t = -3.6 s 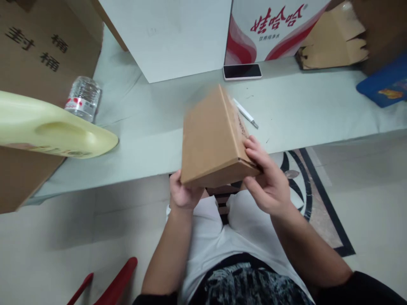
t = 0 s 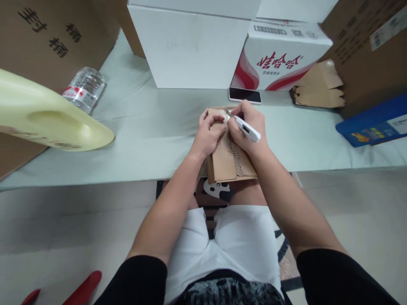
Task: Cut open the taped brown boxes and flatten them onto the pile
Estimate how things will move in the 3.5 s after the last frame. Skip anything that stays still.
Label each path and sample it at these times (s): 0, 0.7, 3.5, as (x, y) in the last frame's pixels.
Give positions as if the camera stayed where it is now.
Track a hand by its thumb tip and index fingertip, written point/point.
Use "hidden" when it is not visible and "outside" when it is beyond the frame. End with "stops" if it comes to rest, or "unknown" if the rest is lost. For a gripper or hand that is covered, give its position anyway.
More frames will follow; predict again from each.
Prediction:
small taped brown cardboard box: (230, 148) (231, 147) (222, 154)
left hand: (222, 128)/(222, 121) (221, 128)/(222, 120) (196, 181)/(194, 172)
right hand: (229, 120)/(235, 118) (231, 120)/(237, 120) (234, 191)/(239, 176)

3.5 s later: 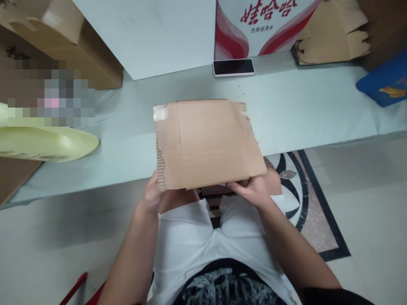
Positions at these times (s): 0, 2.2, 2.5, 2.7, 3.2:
small taped brown cardboard box: (207, 144) (215, 203) (215, 192) (222, 180) (209, 147)
left hand: (176, 178)/(180, 167) (166, 189)/(163, 181) (157, 169)/(167, 174) (175, 176)/(183, 166) (182, 151)/(176, 145)
right hand: (225, 182)/(232, 165) (269, 227)/(242, 203) (270, 198)/(250, 190) (259, 170)/(273, 160) (271, 186)/(258, 175)

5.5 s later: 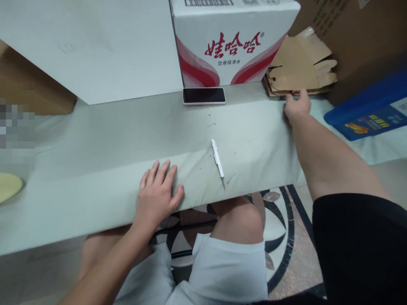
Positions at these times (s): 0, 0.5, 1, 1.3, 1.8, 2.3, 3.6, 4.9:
taped brown cardboard box with tabbed flaps: (32, 85) (32, 85) (32, 85) (32, 85) (32, 85) (32, 85) (32, 85) (138, 179)
left hand: (179, 184)/(175, 167) (178, 184)/(174, 167) (179, 184)/(175, 168) (178, 184)/(176, 168) (178, 184)/(175, 168) (178, 183)/(174, 167) (80, 141)/(95, 137) outside

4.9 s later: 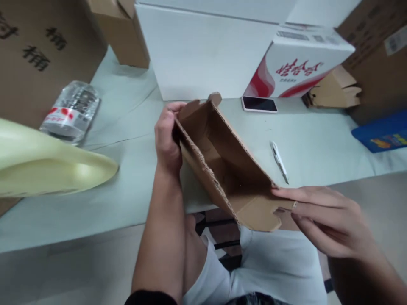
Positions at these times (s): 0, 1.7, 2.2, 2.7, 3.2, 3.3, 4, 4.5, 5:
taped brown cardboard box with tabbed flaps: (226, 165) (248, 138) (235, 151) (238, 150) (238, 150) (239, 150) (239, 150) (228, 137) (236, 132)
white utility knife: (279, 161) (279, 161) (279, 161) (277, 154) (359, 214) (332, 214) (341, 231) (282, 159) (314, 163)
left hand: (161, 106)/(184, 107) (215, 131)/(211, 145) (226, 138)/(230, 128) (228, 143)/(236, 138) (231, 142)/(239, 137) (232, 142)/(240, 137) (231, 142)/(240, 137) (217, 132)/(225, 124) (269, 174)/(256, 130)
right hand: (295, 207)/(284, 217) (278, 172)/(291, 137) (257, 161)/(250, 142) (278, 160)/(277, 159) (304, 186)/(293, 174) (284, 185)/(275, 177) (290, 196)/(282, 193) (282, 164)/(282, 153) (261, 166)/(267, 135)

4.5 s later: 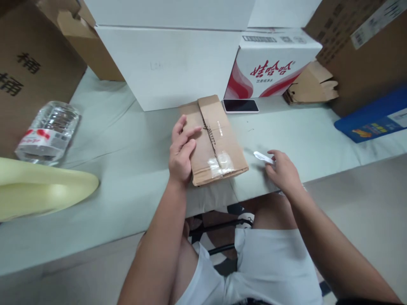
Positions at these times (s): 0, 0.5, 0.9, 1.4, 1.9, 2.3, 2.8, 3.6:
taped brown cardboard box with tabbed flaps: (213, 141) (219, 137) (225, 131) (233, 164) (241, 192) (240, 192) (236, 181) (236, 167)
white utility knife: (266, 158) (279, 164) stops
left hand: (192, 139)/(200, 131) (239, 178)/(226, 135) (219, 162)/(207, 126) unknown
right hand: (267, 163)/(266, 152) (234, 170)/(239, 138) (241, 154)/(245, 140) (296, 173)/(291, 150) (282, 183)/(262, 167) (282, 167)/(277, 149) (292, 159)/(289, 151) unknown

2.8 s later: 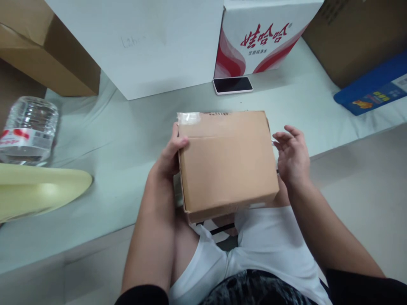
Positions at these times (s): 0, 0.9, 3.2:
taped brown cardboard box with tabbed flaps: (228, 165) (227, 151) hidden
left hand: (184, 136)/(192, 124) (168, 126)/(181, 126) unknown

